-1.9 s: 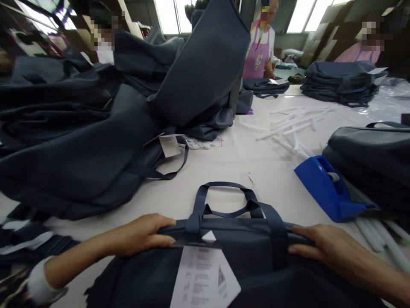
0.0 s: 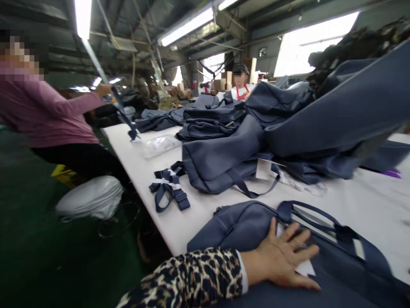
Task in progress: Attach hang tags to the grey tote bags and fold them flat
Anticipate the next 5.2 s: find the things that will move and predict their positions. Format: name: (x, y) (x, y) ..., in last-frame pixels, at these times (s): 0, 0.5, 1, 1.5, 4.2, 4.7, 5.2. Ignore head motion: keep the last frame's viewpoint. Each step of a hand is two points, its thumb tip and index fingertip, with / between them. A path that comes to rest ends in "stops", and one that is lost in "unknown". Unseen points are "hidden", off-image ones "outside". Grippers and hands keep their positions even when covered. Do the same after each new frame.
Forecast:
dark grey tote bag: (307, 282) (281, 255) (261, 234) (267, 245) (247, 236) (249, 239) (253, 243)

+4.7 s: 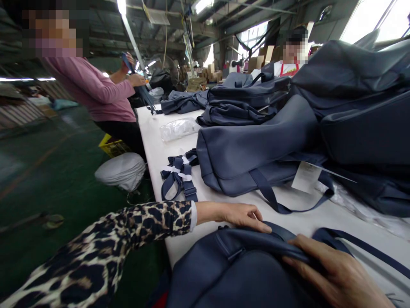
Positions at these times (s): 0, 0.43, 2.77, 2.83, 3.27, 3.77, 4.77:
dark grey tote bag: (269, 287) (273, 292) (282, 249) (287, 248) (286, 256) outside hidden
left hand: (271, 233)/(262, 225) (267, 253)/(262, 232) (278, 287)/(287, 247) (285, 281)/(288, 249) (295, 305)/(303, 261) outside/(305, 266) unknown

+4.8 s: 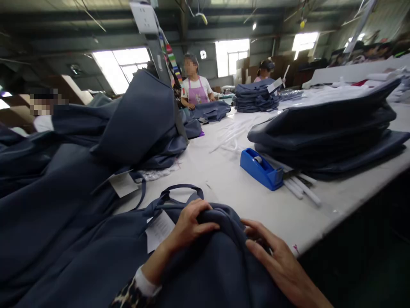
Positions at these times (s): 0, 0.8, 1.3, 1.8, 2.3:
dark grey tote bag: (154, 269) (160, 252) (168, 245) (162, 253) (164, 258)
left hand: (220, 222)/(212, 215) (211, 243)/(205, 243) (213, 233)/(213, 238) (229, 211)/(221, 210) (236, 234)/(239, 211)
right hand: (246, 239)/(240, 221) (225, 208)/(229, 218) (235, 243)/(229, 227) (238, 226)/(248, 236) (240, 224)/(249, 233)

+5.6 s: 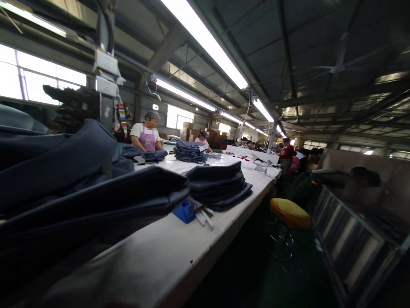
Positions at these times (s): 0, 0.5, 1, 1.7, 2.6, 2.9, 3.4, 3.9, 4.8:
dark grey tote bag: hidden (66, 190) (49, 293) (48, 294) (82, 279) (70, 288) (75, 289) (76, 288) (83, 286)

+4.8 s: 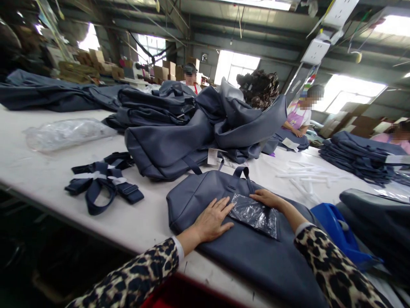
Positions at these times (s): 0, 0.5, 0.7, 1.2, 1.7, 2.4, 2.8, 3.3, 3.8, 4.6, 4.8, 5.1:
dark grey tote bag: (250, 231) (249, 231) (249, 232) (250, 232) (250, 234) (252, 232) (252, 233) (252, 235) (252, 236) (240, 231) (247, 232) (230, 223)

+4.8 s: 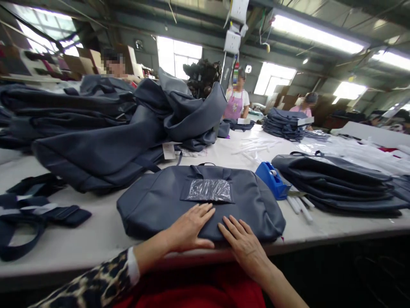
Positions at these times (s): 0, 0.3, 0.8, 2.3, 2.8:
dark grey tote bag: (204, 202) (189, 201) (193, 201) (213, 89) (180, 193)
left hand: (207, 244)/(213, 211) (192, 240)/(211, 222) (199, 234)/(211, 220) unknown
right hand: (226, 240)/(215, 225) (222, 237)/(216, 223) (218, 232)/(216, 219) (260, 136)/(269, 127) (203, 133)/(207, 131)

